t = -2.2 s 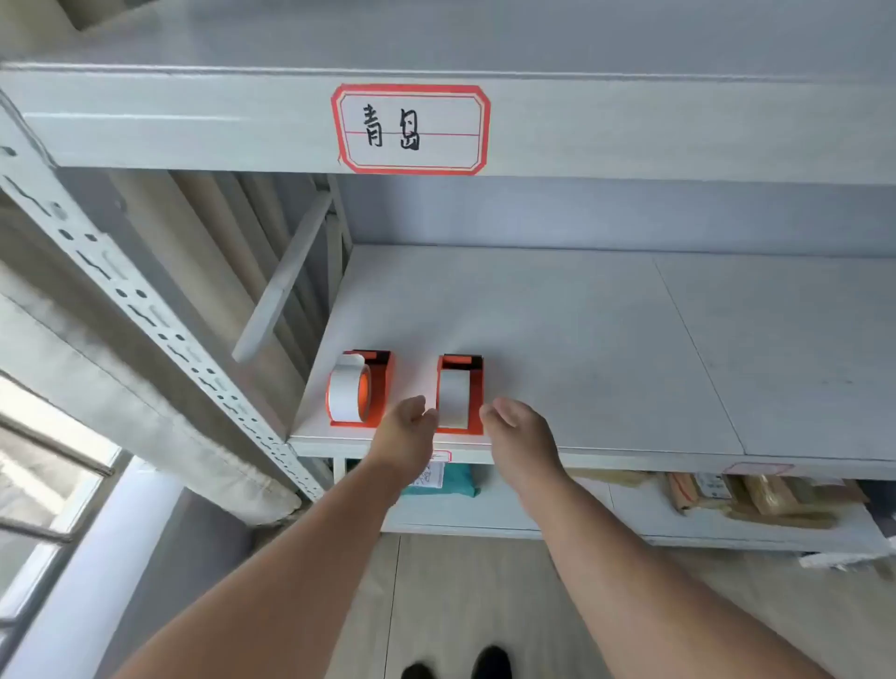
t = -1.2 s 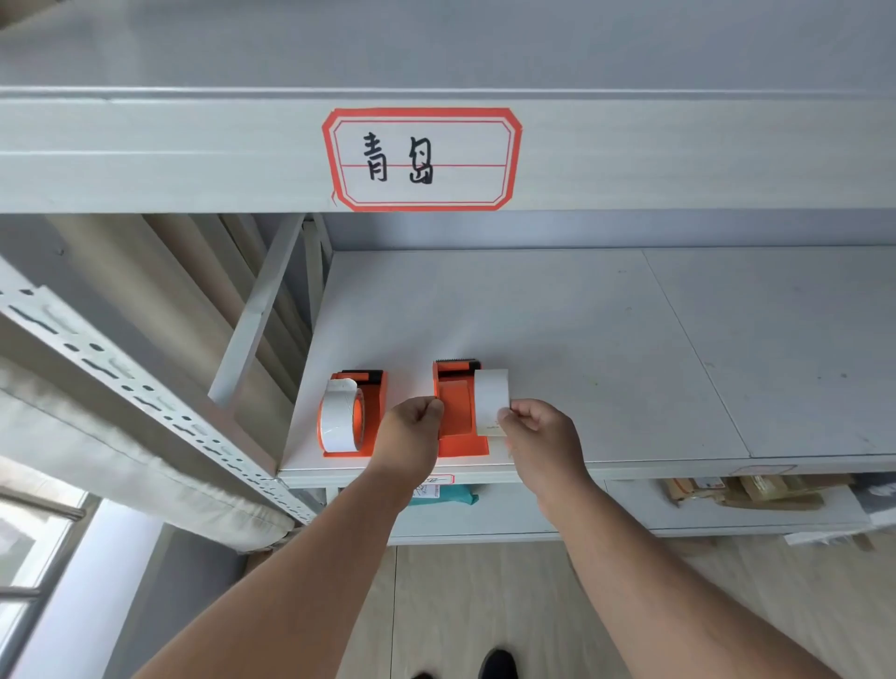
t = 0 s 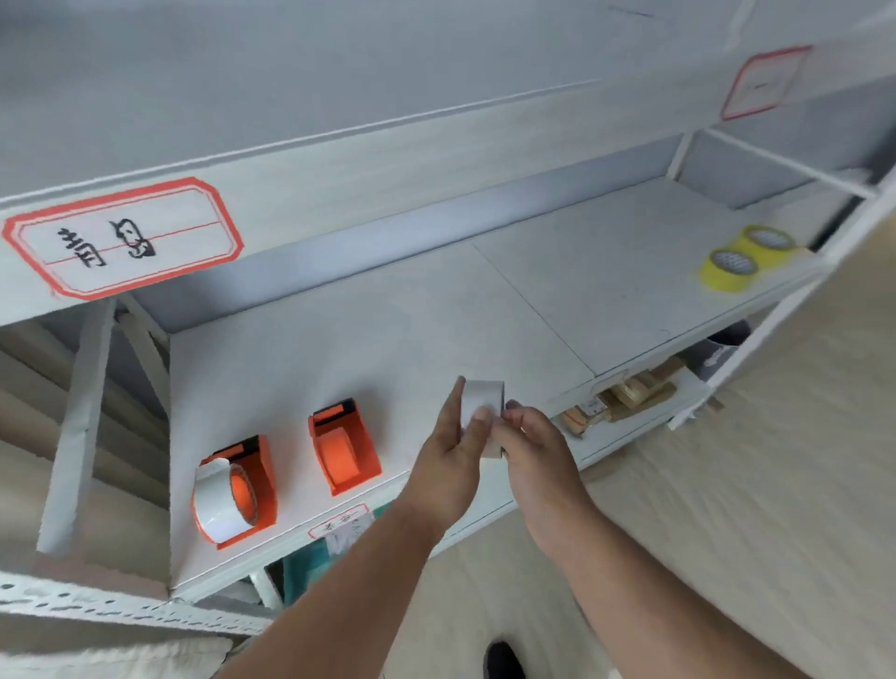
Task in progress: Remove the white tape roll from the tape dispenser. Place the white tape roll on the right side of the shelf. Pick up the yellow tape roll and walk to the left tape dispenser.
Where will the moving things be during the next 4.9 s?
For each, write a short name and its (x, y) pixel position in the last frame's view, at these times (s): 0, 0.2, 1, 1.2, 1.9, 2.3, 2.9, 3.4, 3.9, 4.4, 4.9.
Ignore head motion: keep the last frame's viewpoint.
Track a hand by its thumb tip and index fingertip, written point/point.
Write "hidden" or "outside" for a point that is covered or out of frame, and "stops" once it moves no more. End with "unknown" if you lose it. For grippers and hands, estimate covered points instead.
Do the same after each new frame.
white tape roll: (483, 409) (599, 413) outside outside outside outside outside outside outside (869, 216) (826, 223)
yellow tape roll: (766, 246) (766, 246) (766, 246) (766, 246) (766, 246) (766, 246) (766, 246) (766, 246) (766, 246) (786, 223) (801, 238)
left hand: (483, 406)/(463, 373) (595, 413)/(574, 375) outside outside outside outside outside outside (810, 259)/(794, 237) (814, 227)/(799, 221) (830, 245)/(817, 233)
right hand: (487, 415)/(484, 429) (600, 426)/(588, 430) outside outside outside outside outside outside (888, 241)/(876, 247) (849, 233)/(854, 244) (819, 251)/(817, 253)

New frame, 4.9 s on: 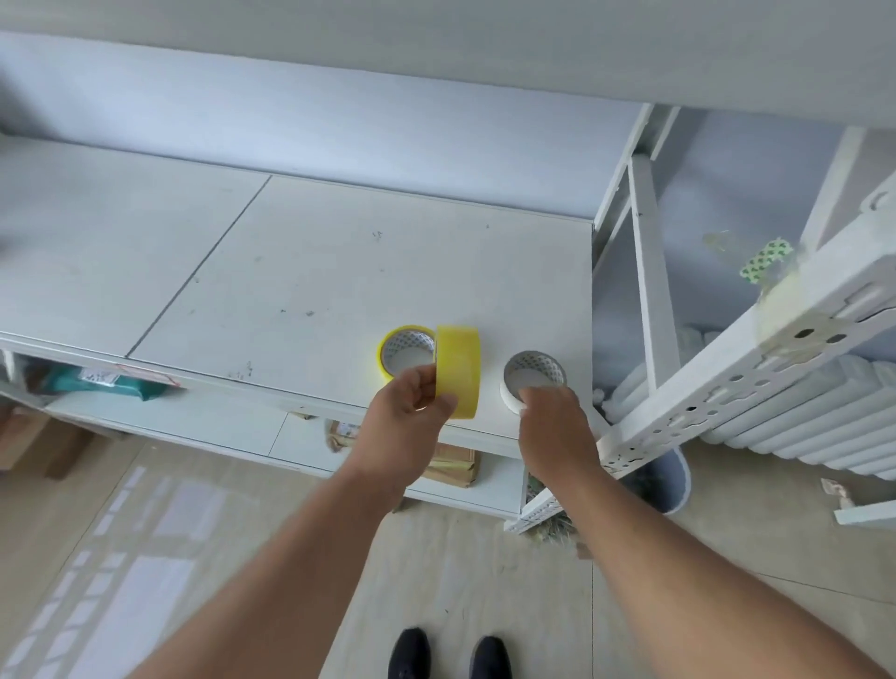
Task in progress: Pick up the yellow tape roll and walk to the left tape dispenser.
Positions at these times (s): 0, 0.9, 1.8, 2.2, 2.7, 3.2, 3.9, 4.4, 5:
white tape roll: (533, 379) (488, 492) hidden hidden hidden hidden hidden hidden hidden
yellow tape roll: (456, 371) outside outside outside outside outside outside outside outside
left hand: (446, 401)/(455, 376) outside outside outside outside outside outside outside outside
right hand: (545, 421)/(526, 418) outside outside outside outside outside outside outside outside

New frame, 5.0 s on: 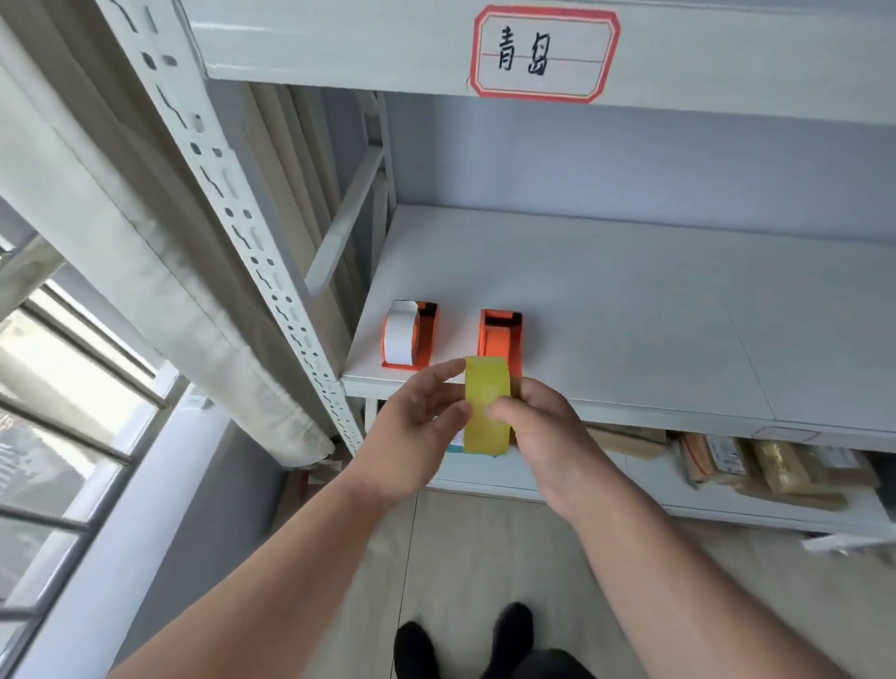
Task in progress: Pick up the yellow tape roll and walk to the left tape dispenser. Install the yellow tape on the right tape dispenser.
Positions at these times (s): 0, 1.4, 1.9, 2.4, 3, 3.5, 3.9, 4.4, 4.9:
yellow tape roll: (487, 405) (530, 340) (514, 339) (505, 345) (506, 345) (504, 350) stops
left hand: (469, 405)/(465, 365) (499, 320)/(493, 350) (490, 321)/(507, 338) (497, 349)/(507, 346) (505, 358)/(510, 344) (518, 337)/(515, 348) (514, 347)/(515, 350) (519, 338)/(513, 345) (516, 326)/(513, 345)
right hand: (484, 404)/(469, 396) (532, 349)/(521, 348) (520, 338)/(507, 338) (509, 350)/(517, 316) (520, 317)/(515, 325) (521, 313)/(517, 322) (531, 311)/(527, 311) (510, 314)/(513, 318) (521, 332)/(516, 316)

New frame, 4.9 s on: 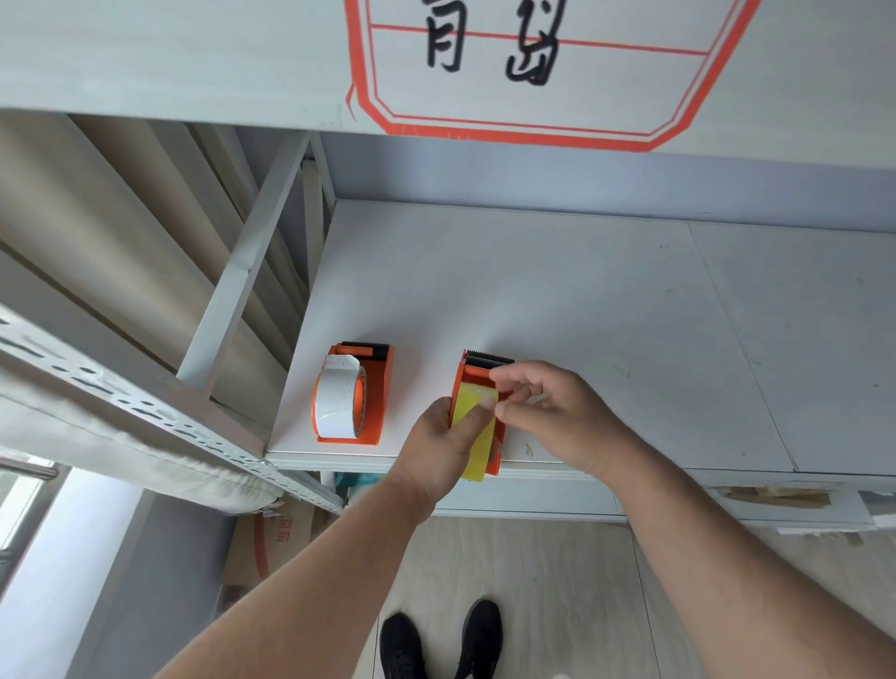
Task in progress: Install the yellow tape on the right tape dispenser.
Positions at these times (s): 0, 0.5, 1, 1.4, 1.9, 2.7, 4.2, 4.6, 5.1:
yellow tape roll: (473, 430) (474, 434) (476, 434) (479, 437) (477, 436) (478, 441) (467, 456) (472, 461) (475, 502)
orange tape dispenser: (480, 410) (480, 409) (480, 410) (485, 411) (484, 410) (490, 404) (507, 415) (519, 417) (522, 450)
left hand: (489, 394)/(486, 408) (490, 414)/(488, 419) (496, 404)/(489, 416) (497, 409)/(489, 413) (500, 410)/(485, 415) (500, 444)/(479, 432) (476, 432)/(479, 444) (488, 439)/(478, 448) (497, 491)/(490, 488)
right hand: (497, 403)/(489, 379) (503, 380)/(494, 387) (492, 371)/(494, 375) (505, 384)/(508, 393) (513, 369)/(514, 391) (513, 323)/(521, 328) (522, 358)/(506, 354) (564, 330)/(556, 326) (578, 295)/(574, 292)

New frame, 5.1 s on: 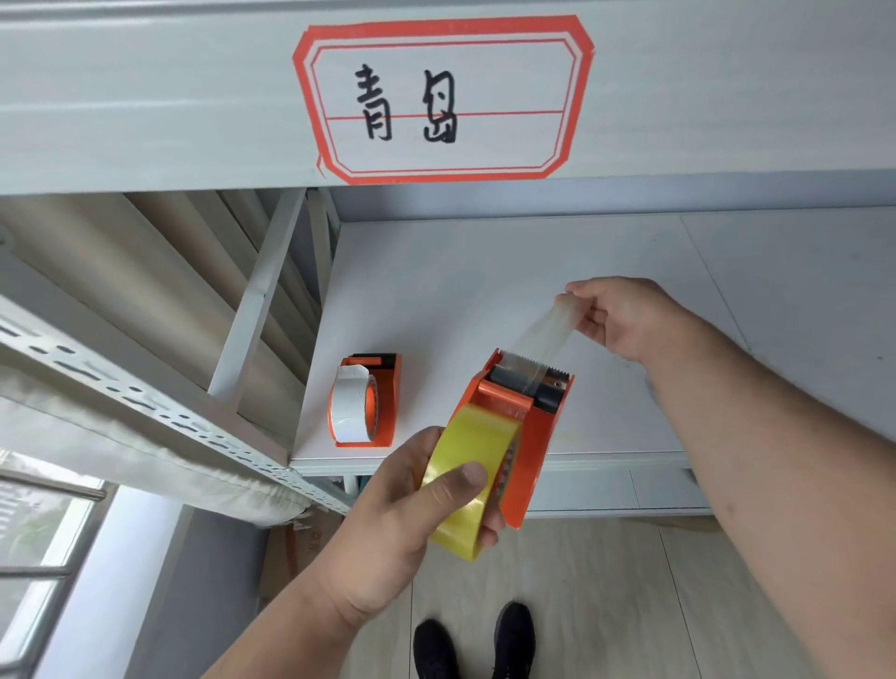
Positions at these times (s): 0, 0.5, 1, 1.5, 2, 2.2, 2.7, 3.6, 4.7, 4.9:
yellow tape roll: (469, 480) (450, 364) (453, 375) (462, 387) (462, 400) (466, 401) (469, 409) (475, 401) stops
orange tape dispenser: (508, 433) (471, 336) (466, 349) (470, 364) (467, 381) (471, 385) (472, 393) (476, 392) (474, 382) (474, 382)
left hand: (484, 467)/(485, 469) (451, 336)/(471, 353) (463, 349)/(473, 357) (478, 356)/(476, 378) (470, 384)/(474, 388) (473, 378)/(476, 388) (474, 384)/(476, 396) (482, 371)/(481, 397) (320, 412)/(335, 433) (330, 398)/(345, 415)
right hand: (567, 292)/(564, 290) (489, 401)/(486, 406) (474, 427)/(465, 419) (467, 439)/(463, 427) (467, 447)/(461, 435) (468, 450)/(460, 436) (484, 453)/(468, 445) (493, 450)/(484, 449) (355, 417)/(353, 420) (362, 415)/(355, 424)

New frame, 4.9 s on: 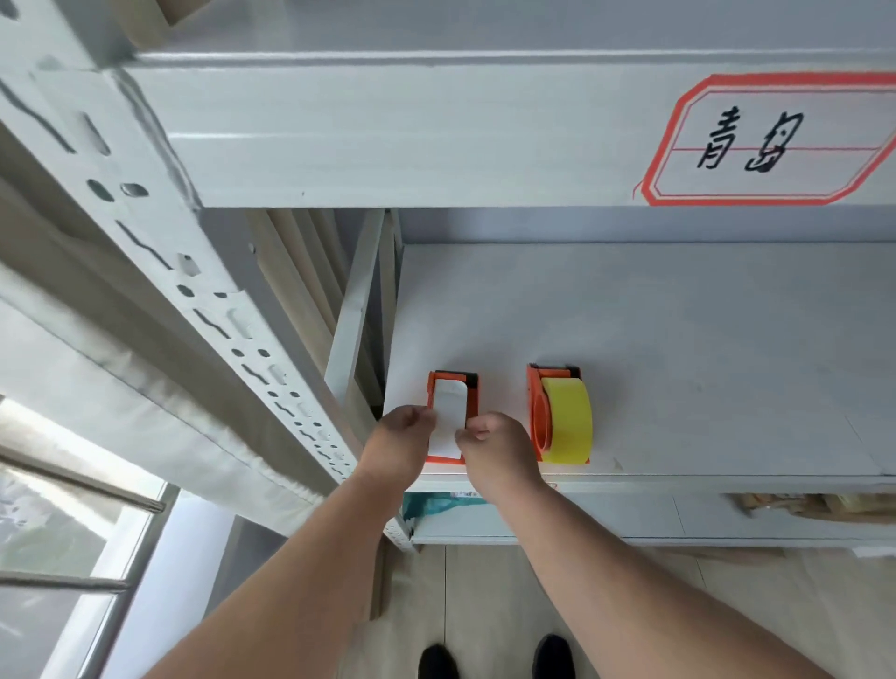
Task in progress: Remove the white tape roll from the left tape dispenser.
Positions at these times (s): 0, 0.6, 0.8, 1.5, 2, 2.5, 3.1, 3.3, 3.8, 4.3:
white tape roll: (448, 417) (477, 386) (486, 396) (895, 539) outside outside outside outside outside outside
left hand: (427, 411)/(440, 429) (424, 408)/(442, 419) (425, 420)/(441, 424) outside outside outside unknown
right hand: (460, 430)/(455, 438) (495, 400)/(490, 391) (503, 410)/(498, 400) outside outside outside unknown

